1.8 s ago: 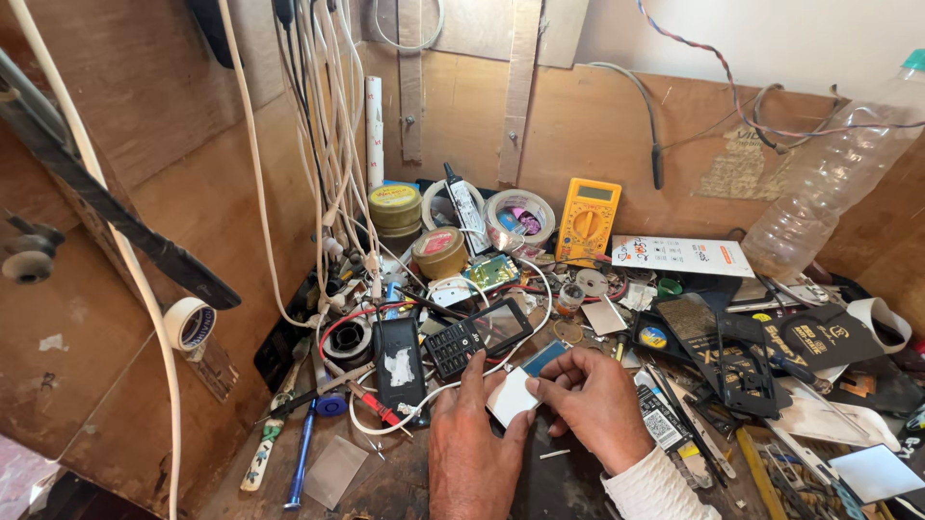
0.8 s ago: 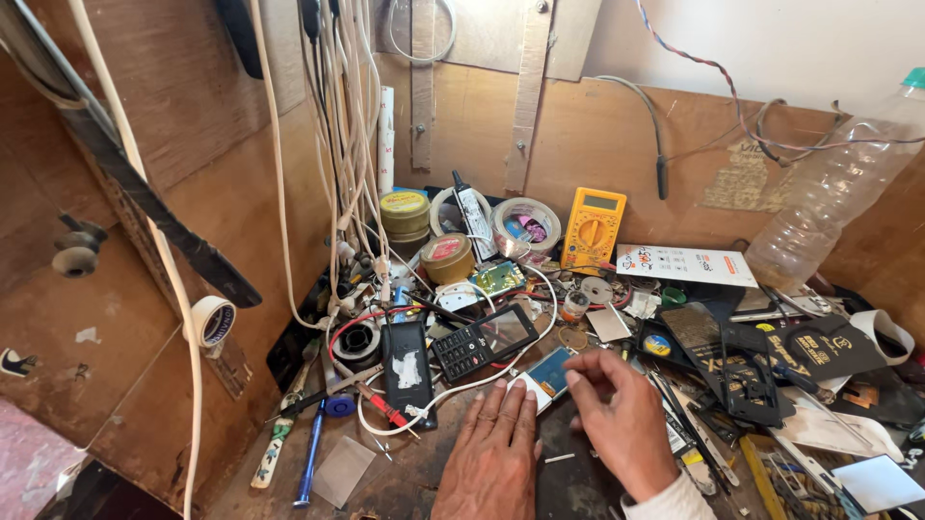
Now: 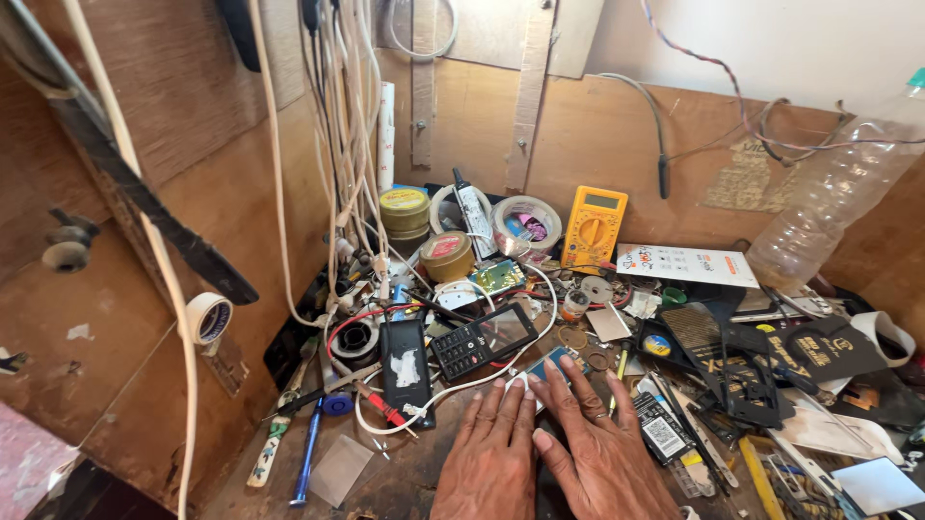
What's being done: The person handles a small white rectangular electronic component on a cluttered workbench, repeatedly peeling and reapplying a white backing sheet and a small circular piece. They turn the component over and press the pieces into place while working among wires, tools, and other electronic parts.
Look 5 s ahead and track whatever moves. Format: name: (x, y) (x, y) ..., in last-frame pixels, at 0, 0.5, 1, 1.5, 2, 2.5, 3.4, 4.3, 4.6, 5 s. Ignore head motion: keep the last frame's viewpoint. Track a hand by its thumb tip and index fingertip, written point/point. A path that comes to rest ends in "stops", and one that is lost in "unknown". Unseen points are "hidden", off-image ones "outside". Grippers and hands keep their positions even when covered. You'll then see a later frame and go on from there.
left hand: (531, 447)/(523, 390) (529, 462)/(526, 405) (526, 462)/(524, 407) (528, 462)/(526, 406) (508, 447)/(482, 371) (515, 433)/(465, 349) (517, 428)/(508, 394) (518, 428)/(515, 405) (519, 427)/(511, 396) (521, 429)/(500, 376)
right hand: (543, 436)/(550, 371) (546, 435)/(548, 374) (546, 434)/(550, 372) (540, 431)/(545, 365) (541, 433)/(542, 369) (539, 431)/(544, 366) (539, 433)/(544, 366) (541, 430)/(546, 366) (542, 428)/(547, 364) (550, 424)/(561, 355)

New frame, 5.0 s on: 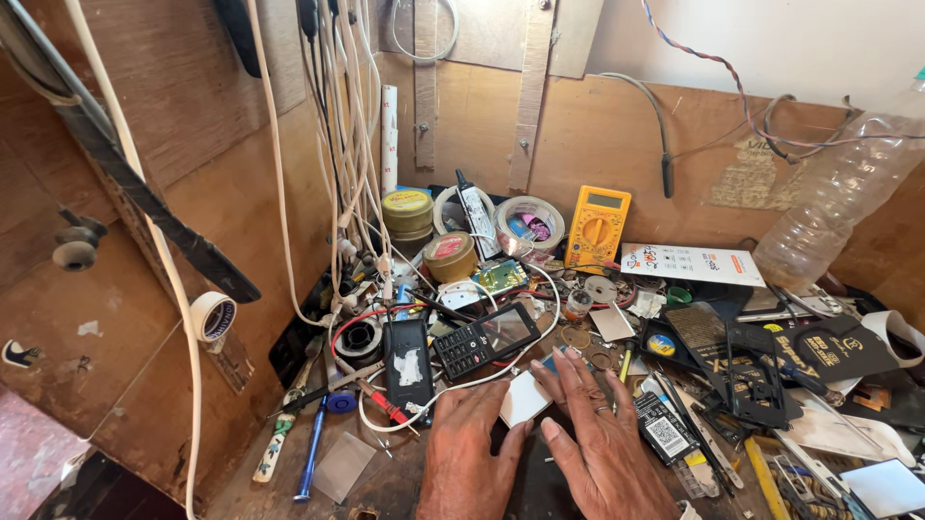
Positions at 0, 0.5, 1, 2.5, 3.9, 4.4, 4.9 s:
small roll of white tape: (212, 316) (212, 316) (212, 316) (231, 316) (532, 388) (528, 384) (524, 393)
left hand: (522, 430)/(501, 377) (528, 431)/(497, 372) (527, 409)/(500, 369) (420, 449)/(410, 414) (518, 396)/(527, 361) (512, 381)/(521, 365) (520, 400)/(515, 375)
right hand: (551, 425)/(562, 356) (570, 420)/(580, 352) (596, 384)/(597, 325) (255, 311)/(260, 300) (542, 410)/(544, 386) (556, 400)/(550, 381) (547, 402)/(550, 384)

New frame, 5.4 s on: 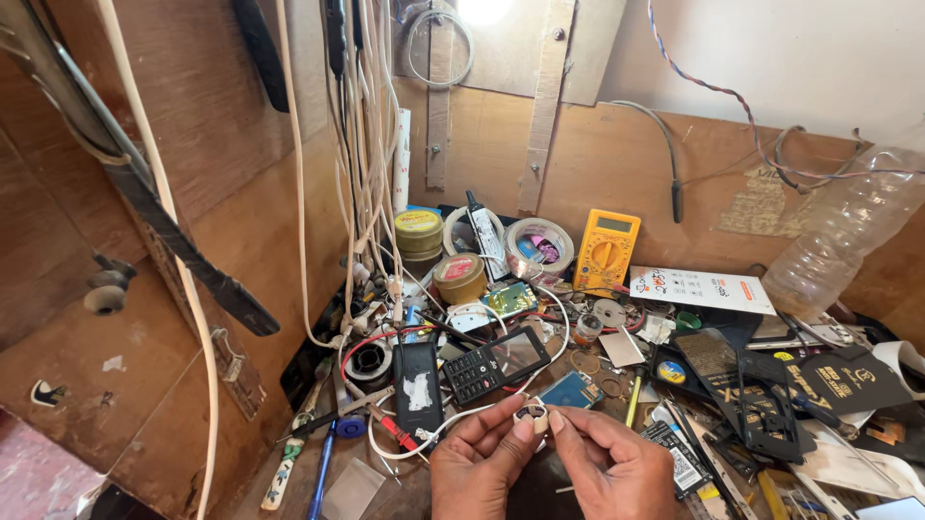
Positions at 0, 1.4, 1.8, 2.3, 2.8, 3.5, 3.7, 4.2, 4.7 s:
small roll of white tape: (532, 419) (532, 421) (543, 425) (553, 435) (555, 458) (569, 439) (563, 410) (555, 423) (553, 438)
left hand: (528, 428)/(521, 402) (523, 430)/(518, 407) (537, 438)/(530, 408) (540, 431)/(539, 409) (549, 456)/(545, 412) (572, 434)/(566, 408) (575, 415)/(570, 395) (570, 432)/(569, 405) (569, 449)/(565, 384)
right hand: (559, 426)/(556, 412) (563, 431)/(561, 412) (570, 427)/(567, 422) (582, 424)/(585, 424) (597, 415)/(592, 421) (620, 387)/(615, 397) (626, 387)/(621, 390) (639, 406)/(624, 397) (597, 437)/(599, 417)

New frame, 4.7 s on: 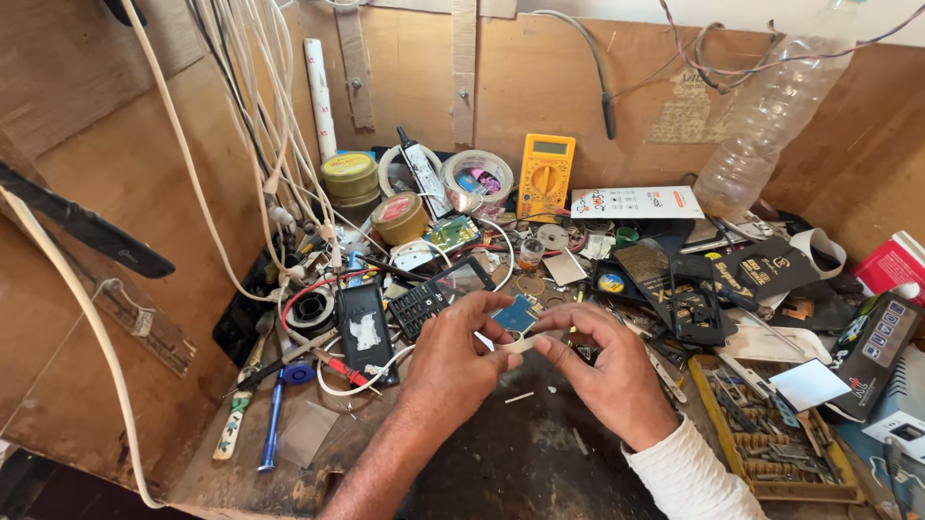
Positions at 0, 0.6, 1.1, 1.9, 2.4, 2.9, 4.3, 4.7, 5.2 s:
small roll of white tape: (499, 352) (506, 364) (495, 368) (493, 370) (490, 371) (493, 370) (469, 335) (432, 325) (393, 315)
short strip of tape: hidden hidden hidden hidden hidden hidden (548, 345) (545, 330) (524, 329)
left hand: (514, 360)/(507, 303) (513, 370)/(502, 315) (499, 379)/(486, 326) (501, 374)/(483, 318) (495, 373)/(477, 305) (495, 377)/(484, 304) (475, 338)/(439, 276) (404, 337)/(411, 320) (501, 322)/(490, 301)
right hand: (539, 346)/(541, 329) (528, 365)/(539, 357) (519, 369)/(521, 358) (516, 371)/(519, 359) (511, 373)/(516, 361) (515, 374)/(521, 363) (542, 338)/(552, 332) (553, 327)/(541, 331) (553, 314)/(524, 326)

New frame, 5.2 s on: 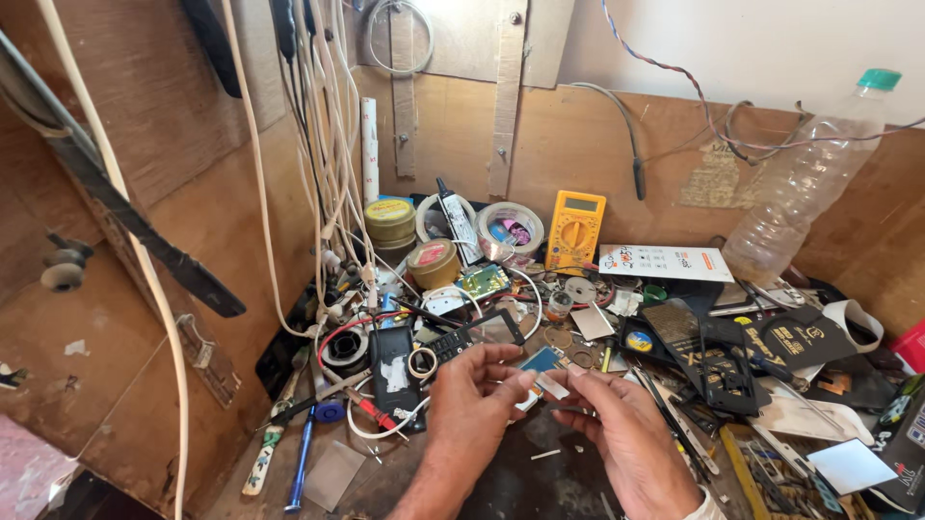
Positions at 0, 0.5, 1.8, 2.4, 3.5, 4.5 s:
blue circuit board with white display panel: (535, 370) (535, 370) (535, 370) (522, 380) stops
short strip of tape: (551, 386) (547, 394) (545, 377) (551, 377) (529, 386) (527, 387)
left hand: (528, 377)/(518, 355) (530, 382)/(502, 342) (520, 386)/(491, 331) (527, 415)/(489, 351) stops
right hand: (581, 373)/(551, 382) (571, 383)/(548, 386) (556, 377)/(564, 384) (559, 372)/(571, 385) (539, 380)/(552, 384) (537, 383)/(552, 386)

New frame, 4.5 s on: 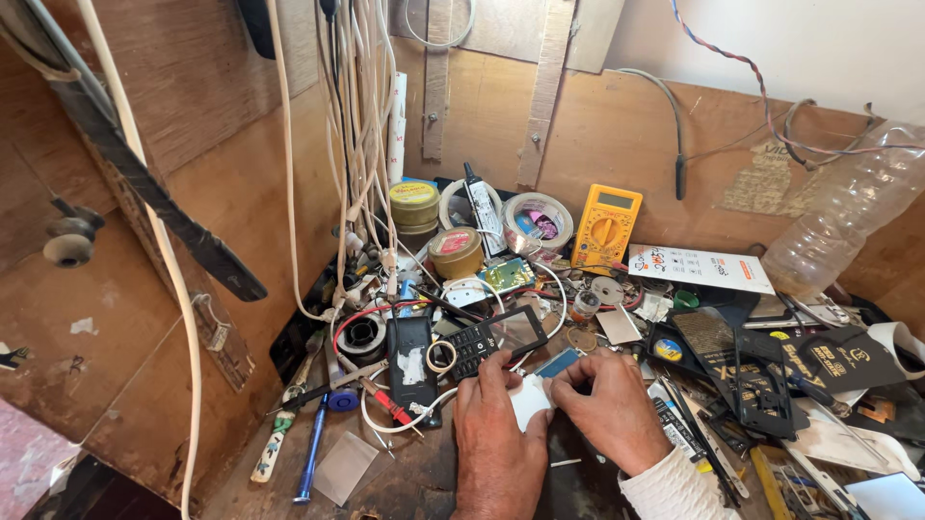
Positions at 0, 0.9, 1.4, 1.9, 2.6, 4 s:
right hand: (557, 385)/(571, 389) (552, 387)/(574, 378) (571, 397)/(571, 369) (568, 403)/(567, 369) (571, 421)/(558, 376) (601, 401)/(579, 372)

